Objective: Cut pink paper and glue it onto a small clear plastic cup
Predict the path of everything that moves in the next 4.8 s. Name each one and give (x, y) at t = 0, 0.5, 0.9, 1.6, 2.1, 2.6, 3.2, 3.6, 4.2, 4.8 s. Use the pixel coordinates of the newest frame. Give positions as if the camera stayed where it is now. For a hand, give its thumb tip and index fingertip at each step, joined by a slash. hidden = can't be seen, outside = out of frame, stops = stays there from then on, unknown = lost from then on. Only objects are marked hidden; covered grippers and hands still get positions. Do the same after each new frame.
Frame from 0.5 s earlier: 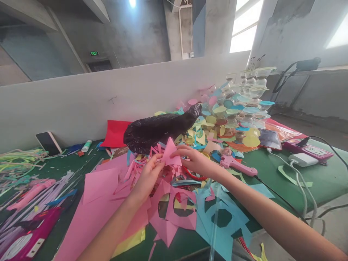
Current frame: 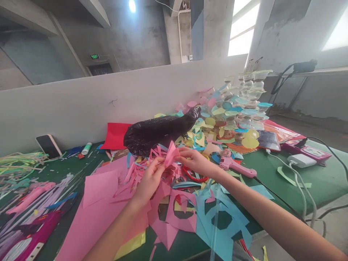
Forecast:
small pink paper sheet: (171, 154) (172, 158) (171, 157) (165, 157) (172, 160) (174, 161) (176, 161) (175, 162) (172, 158) (170, 154)
left hand: (168, 163)/(169, 163) (169, 163)/(170, 169) (166, 163)/(169, 167) (163, 159)/(164, 160) (169, 163)/(172, 166) (176, 167)/(169, 178) (175, 168)/(169, 179) (174, 168)/(168, 180) (170, 164)/(164, 178) (170, 162)/(165, 175)
right hand: (174, 157)/(178, 167) (173, 159)/(180, 168) (173, 159)/(175, 164) (173, 163)/(173, 167) (174, 157)/(179, 163) (173, 158)/(177, 156) (174, 151)/(178, 157) (173, 153)/(178, 157) (171, 157)/(174, 159) (172, 159)/(174, 171)

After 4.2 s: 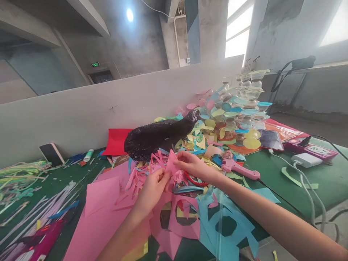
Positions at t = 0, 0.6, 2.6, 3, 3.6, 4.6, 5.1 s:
small pink paper sheet: (172, 163) (170, 159) (153, 160) (153, 158) (145, 155) (150, 154) (144, 153)
red and yellow scissors: (195, 180) (195, 180) (195, 180) (196, 175) (178, 153) (187, 165) (179, 176)
left hand: (171, 169)/(166, 183) (171, 167)/(167, 180) (157, 163)/(155, 163) (159, 164)/(157, 162) (152, 159)/(150, 163) (155, 162)/(153, 161) (151, 161)/(148, 163)
right hand: (172, 162)/(175, 164) (172, 164)/(175, 176) (194, 173)/(193, 164) (192, 172)/(195, 164) (179, 158)/(181, 156) (174, 158)/(184, 180) (169, 180)/(181, 179)

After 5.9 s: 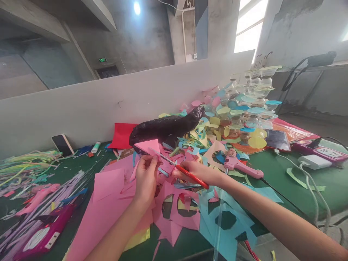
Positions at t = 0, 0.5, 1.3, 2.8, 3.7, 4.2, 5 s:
small pink paper sheet: (150, 147) (149, 146) (155, 148) (158, 152) (152, 155) (159, 153) (165, 157)
red and yellow scissors: (182, 170) (182, 171) (181, 169) (182, 169) (186, 160) (188, 163) (200, 177)
left hand: (158, 155)/(153, 159) (157, 155)/(153, 159) (164, 157)/(161, 160) (160, 156)/(160, 161) (161, 157)/(159, 164) (158, 163)/(163, 154) (165, 161)/(168, 158)
right hand: (170, 176)/(183, 179) (170, 176)/(183, 179) (170, 176)/(184, 176) (171, 175)/(183, 176) (173, 161)/(192, 169) (183, 161)/(195, 167) (184, 161)/(186, 160)

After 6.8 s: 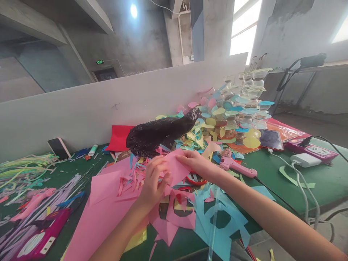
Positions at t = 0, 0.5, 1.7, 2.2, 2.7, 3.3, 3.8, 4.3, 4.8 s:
small pink paper sheet: (175, 167) (172, 170) (179, 166) (175, 171) (173, 171) (175, 169) (177, 171) (175, 179) (175, 179)
small clear plastic cup: hidden hidden hidden hidden hidden (161, 139) (162, 162) (169, 165) (176, 160)
left hand: (167, 172)/(169, 171) (156, 159)/(160, 159) (147, 156)/(147, 155) (177, 134)/(176, 131) unknown
right hand: (174, 155)/(179, 163) (174, 154)/(177, 165) (181, 156)/(185, 166) (178, 161)/(181, 167) (179, 161)/(182, 169) (178, 157)/(187, 166) (178, 159)/(189, 166) (170, 172)/(169, 156) (172, 164)/(173, 157)

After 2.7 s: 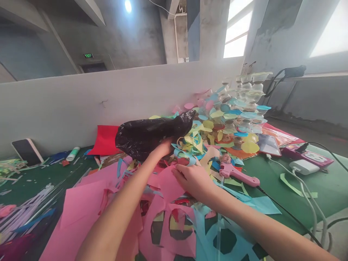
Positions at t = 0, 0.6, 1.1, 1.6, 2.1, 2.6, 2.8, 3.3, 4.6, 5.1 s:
small pink paper sheet: (170, 183) (173, 183) (175, 185) (174, 197) stops
small clear plastic cup: hidden (155, 144) (156, 172) (165, 176) (172, 169) (164, 176) (160, 173) (157, 173) (165, 181) (169, 183)
pink hot glue gun with long glue stick: (234, 172) (234, 172) (234, 172) (234, 172) (234, 172) (234, 172) (234, 172) (233, 174) hidden (249, 164)
right hand: (176, 170)/(179, 178) (176, 166)/(186, 177) (176, 167)/(188, 177) (166, 185)/(164, 164) (168, 175)/(169, 165) (165, 175)/(166, 179) (168, 176)/(167, 172) (236, 178)/(239, 175) unknown

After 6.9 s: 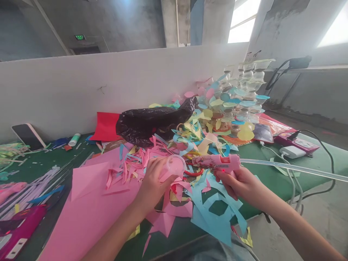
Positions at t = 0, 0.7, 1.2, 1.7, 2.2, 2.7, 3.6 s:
small clear plastic cup: (174, 167) (173, 165) (181, 171) (182, 171) (183, 171) (181, 167) (183, 169)
left hand: (174, 172)/(172, 159) (172, 170)/(170, 158) (178, 175)/(175, 165) (178, 175)/(177, 166) (178, 176)/(178, 166) (176, 172)/(175, 160) (179, 175)/(180, 164)
right hand: (214, 170)/(228, 189) (214, 171)/(223, 186) (213, 169)/(224, 188) (213, 169)/(223, 187) (212, 169)/(227, 190) (215, 167)/(229, 188) (210, 171)/(217, 187)

